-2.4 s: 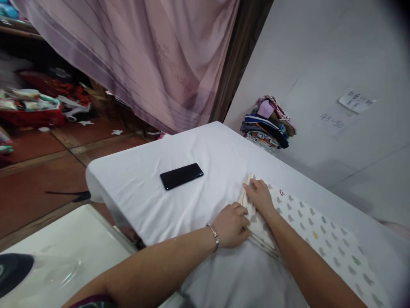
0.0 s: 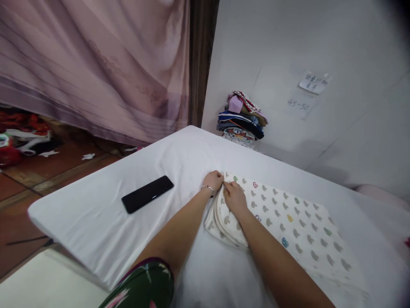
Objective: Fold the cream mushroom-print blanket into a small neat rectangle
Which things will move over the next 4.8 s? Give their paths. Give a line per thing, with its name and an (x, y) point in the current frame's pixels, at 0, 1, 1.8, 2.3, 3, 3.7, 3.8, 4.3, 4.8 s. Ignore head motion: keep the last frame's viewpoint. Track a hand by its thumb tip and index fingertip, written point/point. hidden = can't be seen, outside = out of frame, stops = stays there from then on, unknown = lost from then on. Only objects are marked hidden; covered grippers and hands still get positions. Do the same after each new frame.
cream mushroom-print blanket: (281, 225) (267, 211) (275, 217) stops
left hand: (222, 177)/(222, 178) (226, 174)/(221, 174) (244, 222)/(243, 209) (245, 222)/(242, 208) (245, 222)/(243, 209) stops
right hand: (227, 189)/(222, 183) (270, 266)/(260, 249) (378, 280)/(368, 290) (375, 280)/(369, 289) (366, 287)/(363, 295) (369, 288)/(363, 284) (375, 288)/(365, 283) (373, 286)/(365, 286) (361, 283)/(357, 283)

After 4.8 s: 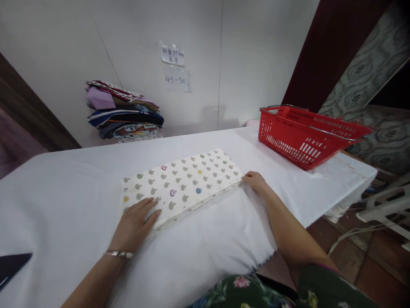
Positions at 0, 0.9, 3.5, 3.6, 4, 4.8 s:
cream mushroom-print blanket: (184, 184) (185, 184) (181, 184) (183, 183) (178, 179) (176, 176)
right hand: (244, 179)/(244, 180) (244, 177)/(245, 178) (240, 192)/(234, 175) (239, 192)/(233, 176) (233, 191)/(231, 193) (234, 194)/(233, 197)

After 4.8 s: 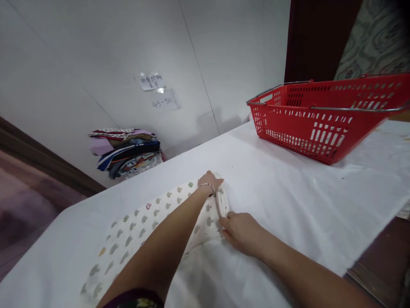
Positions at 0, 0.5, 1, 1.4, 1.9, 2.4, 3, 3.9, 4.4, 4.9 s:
cream mushroom-print blanket: (154, 222) (155, 218) (156, 220) (156, 218) (153, 217) (152, 219) (158, 226) (168, 233) (170, 237) (171, 234)
left hand: (221, 180)/(212, 178) (214, 177)/(212, 179) (218, 176)/(218, 173) (218, 175)/(220, 174) (220, 175)/(221, 174) (222, 170)/(218, 171) (226, 189)/(223, 179) (175, 234)/(175, 216) unknown
right hand: (225, 230)/(227, 232) (225, 230)/(226, 231) (227, 230)/(229, 232) (227, 229)/(229, 232) (227, 228)/(228, 230) (231, 227)/(233, 232) (231, 229)/(232, 233) (225, 226)/(234, 228) (169, 215)/(174, 204) (179, 211)/(180, 199)

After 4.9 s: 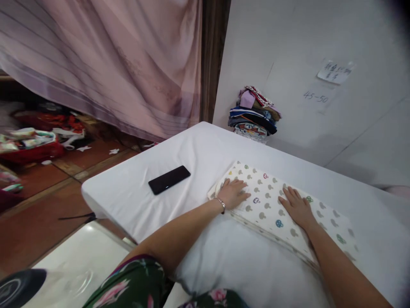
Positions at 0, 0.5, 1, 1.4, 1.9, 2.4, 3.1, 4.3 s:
left hand: (249, 194)/(248, 186) (221, 186)/(217, 185) (220, 187)/(217, 185) (220, 186)/(217, 184) (221, 186)/(217, 184) (223, 185)/(218, 185) stops
right hand: (281, 198)/(283, 189) (281, 197)/(283, 190) (255, 216)/(255, 200) (268, 206)/(263, 199) (234, 215)/(234, 213) (230, 211)/(230, 208) (228, 204)/(228, 208) (224, 207)/(225, 210)

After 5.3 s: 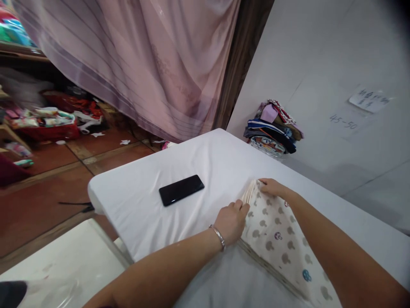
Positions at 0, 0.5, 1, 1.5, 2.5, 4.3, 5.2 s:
cream mushroom-print blanket: (291, 252) (292, 248) (291, 246) (296, 248) (304, 244) (284, 234) (302, 247)
left hand: (242, 222)/(248, 211) (238, 218)/(242, 201) (237, 217)/(237, 197) (236, 216)/(239, 197) (236, 213)/(239, 199) unknown
right hand: (263, 189)/(256, 183) (265, 189)/(259, 183) (258, 181)/(256, 179) (254, 183)/(255, 174) (249, 205)/(250, 192) outside outside

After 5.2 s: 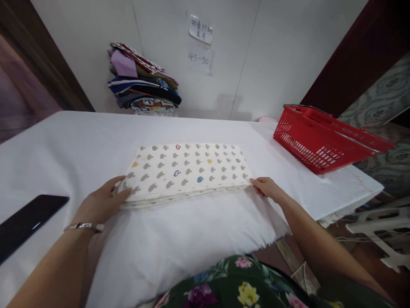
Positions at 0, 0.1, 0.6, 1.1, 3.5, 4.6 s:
cream mushroom-print blanket: (192, 170) (192, 170) (192, 170) (192, 171) (203, 170) (163, 179)
left hand: (129, 187)/(125, 179) (130, 187)/(125, 179) (130, 186)/(125, 178) (129, 188)/(124, 178) (244, 174)/(244, 166) (132, 176)/(130, 172)
right hand: (250, 180)/(256, 189) (249, 180)/(256, 189) (249, 181)/(257, 186) (250, 184)/(256, 187) (238, 137)/(240, 130) (170, 142)/(171, 138)

